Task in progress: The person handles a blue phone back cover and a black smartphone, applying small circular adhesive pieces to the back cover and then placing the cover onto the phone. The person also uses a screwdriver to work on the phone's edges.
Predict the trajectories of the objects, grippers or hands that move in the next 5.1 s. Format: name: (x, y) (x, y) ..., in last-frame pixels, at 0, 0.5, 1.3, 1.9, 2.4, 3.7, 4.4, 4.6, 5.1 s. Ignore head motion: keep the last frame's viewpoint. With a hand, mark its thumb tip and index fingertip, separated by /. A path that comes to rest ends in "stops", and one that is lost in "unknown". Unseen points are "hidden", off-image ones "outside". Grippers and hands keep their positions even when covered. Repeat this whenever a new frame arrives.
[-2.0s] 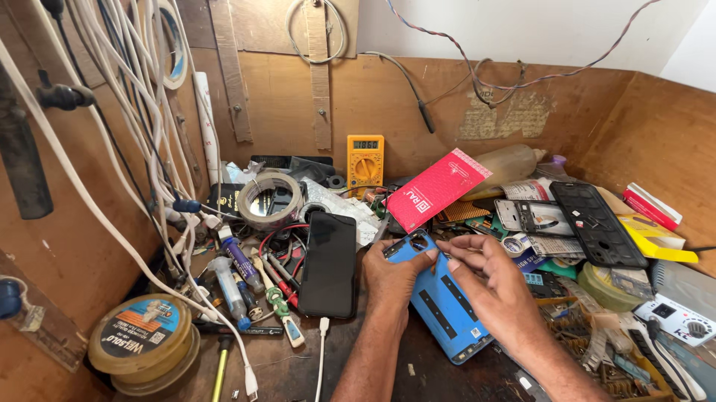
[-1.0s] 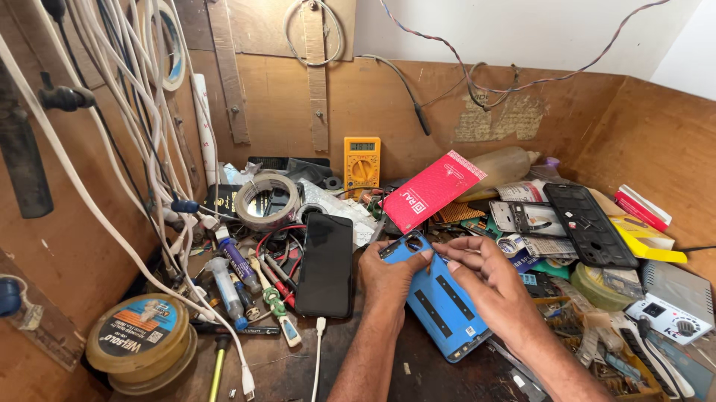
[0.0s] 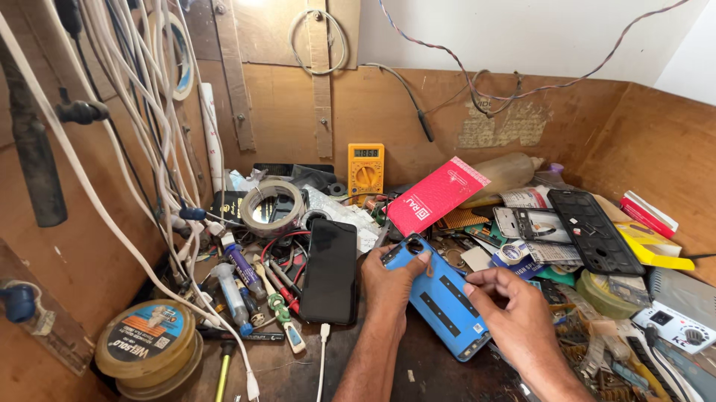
blue phone back cover: (443, 299) (452, 293) (444, 291) (465, 289) (444, 297) (400, 287) stops
black smartphone: (330, 271) (330, 271) (330, 271) (339, 249) (331, 251) (342, 253) stops
left hand: (428, 256)/(401, 247) (409, 240)/(408, 237) (400, 234)/(390, 228) (366, 286)/(308, 236) (357, 265)/(310, 247) (370, 258)/(347, 236) (370, 263)/(348, 235) stops
right hand: (469, 291)/(470, 286) (503, 271)/(467, 286) (488, 284)/(439, 273) (508, 284)/(468, 285) (489, 303)/(484, 292) (375, 231)/(366, 241) (374, 237)/(370, 244) stops

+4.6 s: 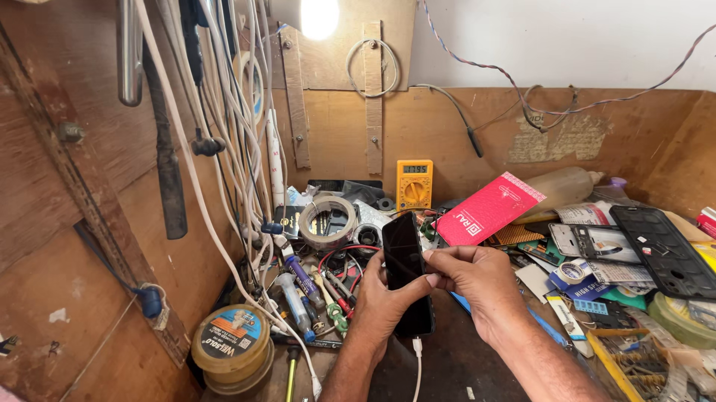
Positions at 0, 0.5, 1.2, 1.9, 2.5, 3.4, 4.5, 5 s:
black smartphone: (407, 274) (407, 273) (409, 274) (410, 275) (409, 276) (410, 276) (424, 262) (422, 268)
white charging cable: (420, 371) (420, 371) (420, 371) (420, 371) (420, 371) (420, 371) (441, 367) (448, 366)
left hand: (432, 279)/(405, 251) (432, 281)/(408, 250) (436, 285)/(414, 255) (435, 284)/(415, 254) (435, 286)/(418, 256) (436, 286)/(413, 257) (421, 262)/(415, 245) (417, 265)/(412, 253)
right hand: (433, 253)/(428, 260) (432, 253)/(429, 260) (436, 255)/(432, 261) (438, 256)/(433, 261) (438, 256)/(433, 260) (439, 256)/(433, 262) (435, 328)/(419, 346) (432, 322)/(425, 348)

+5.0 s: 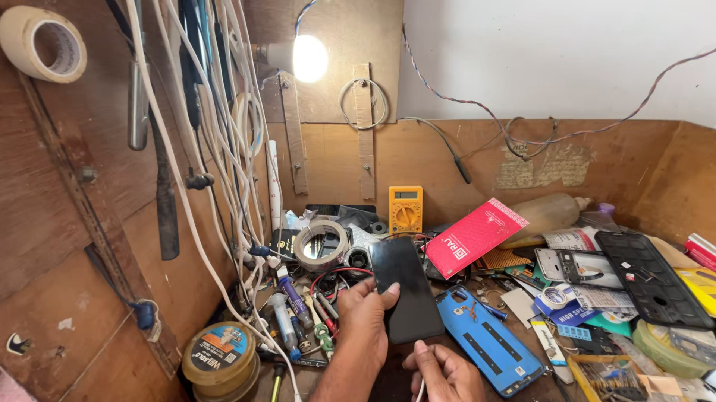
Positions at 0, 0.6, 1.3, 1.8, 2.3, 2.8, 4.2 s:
blue phone back cover: (488, 339) (488, 339) (488, 339) (488, 339) (488, 339) (488, 339) (472, 329)
black smartphone: (406, 289) (414, 288) (386, 255) (372, 218) (387, 271) (387, 301) (400, 311)
white charging cable: (422, 385) (426, 387) (426, 382) (354, 347) (319, 340) stops
left hand: (399, 287)/(396, 275) (402, 289)/(401, 273) (380, 254)/(372, 241) (357, 225)/(349, 208) (371, 262)/(373, 251) (376, 279)/(399, 280) (364, 284)/(406, 281)
right hand: (416, 342)/(410, 369) (422, 340)/(416, 366) (421, 348)/(413, 356) (386, 250)/(380, 252) (384, 280)/(376, 282) (445, 306)/(435, 301) (470, 369)/(515, 322)

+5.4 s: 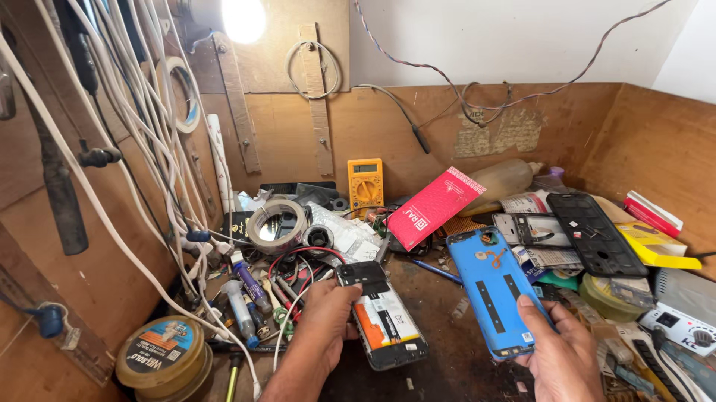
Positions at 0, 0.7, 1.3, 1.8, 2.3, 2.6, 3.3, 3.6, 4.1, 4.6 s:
blue phone back cover: (499, 291) (397, 277) (304, 244) (293, 246) (304, 249) (322, 263) (385, 291) (386, 290) (318, 273) (313, 268)
black smartphone: (380, 314) (395, 343) (320, 302) (313, 307) (323, 311) (352, 321) (426, 349) (433, 344) (413, 317) (371, 331)
left hand: (358, 285)/(367, 284) (390, 277)/(401, 284) (308, 243)/(318, 246) (304, 245)/(318, 248) (312, 247)/(323, 250) (338, 255)/(349, 262) (383, 285)/(394, 288) (388, 283)/(396, 286) (322, 267)/(332, 268) (354, 259)/(364, 256)
right hand: (526, 301)/(522, 304) (449, 280)/(443, 286) (437, 285)/(448, 237) (391, 316)/(388, 278) (429, 332)/(421, 290) (471, 260)/(452, 250) (405, 355)/(427, 298) (415, 353)/(440, 291) (417, 349)/(468, 297) (455, 303)/(459, 294)

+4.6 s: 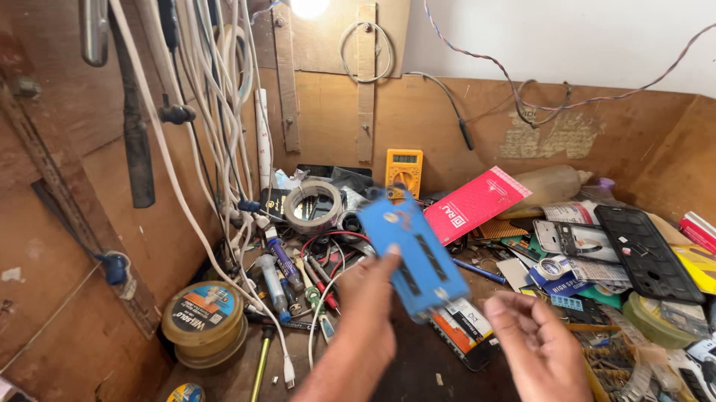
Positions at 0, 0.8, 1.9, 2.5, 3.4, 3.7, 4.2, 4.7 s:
blue phone back cover: (412, 252) (462, 279) (458, 301) (459, 298) (461, 281) (457, 284) (457, 285) (460, 293)
left hand: (394, 250)/(404, 248) (444, 273)/(455, 280) (391, 293)/(394, 289) (388, 313)/(396, 312) (422, 292)/(421, 280) (435, 289)/(422, 279) (428, 289)/(421, 275) (427, 279)/(417, 273)
right hand: (497, 307)/(498, 299) (514, 290)/(461, 285) (465, 325)/(506, 286) (476, 326)/(507, 290) (500, 312)/(484, 294) (494, 317)/(482, 296) (488, 320)/(480, 297) (478, 317)/(477, 296)

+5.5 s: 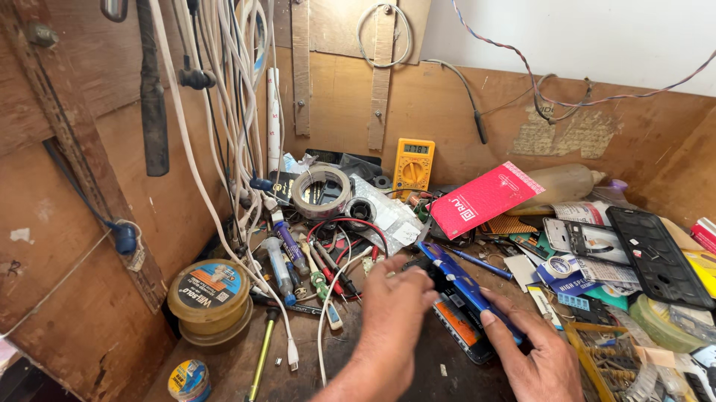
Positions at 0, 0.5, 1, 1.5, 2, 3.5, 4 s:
blue phone back cover: (470, 290) (465, 294) (459, 297) (457, 298) (456, 297) (465, 293) (469, 290)
left hand: (422, 273)/(403, 257) (393, 280)/(403, 277) (377, 319)/(390, 320) (382, 324)/(391, 325) (387, 324)/(395, 324) (382, 303)/(389, 303) (390, 298)/(397, 290)
right hand: (487, 319)/(489, 292) (479, 322)/(498, 286) (470, 325)/(498, 283) (466, 326)/(495, 284) (462, 326)/(494, 283) (475, 320)/(514, 280) (479, 320)/(520, 282)

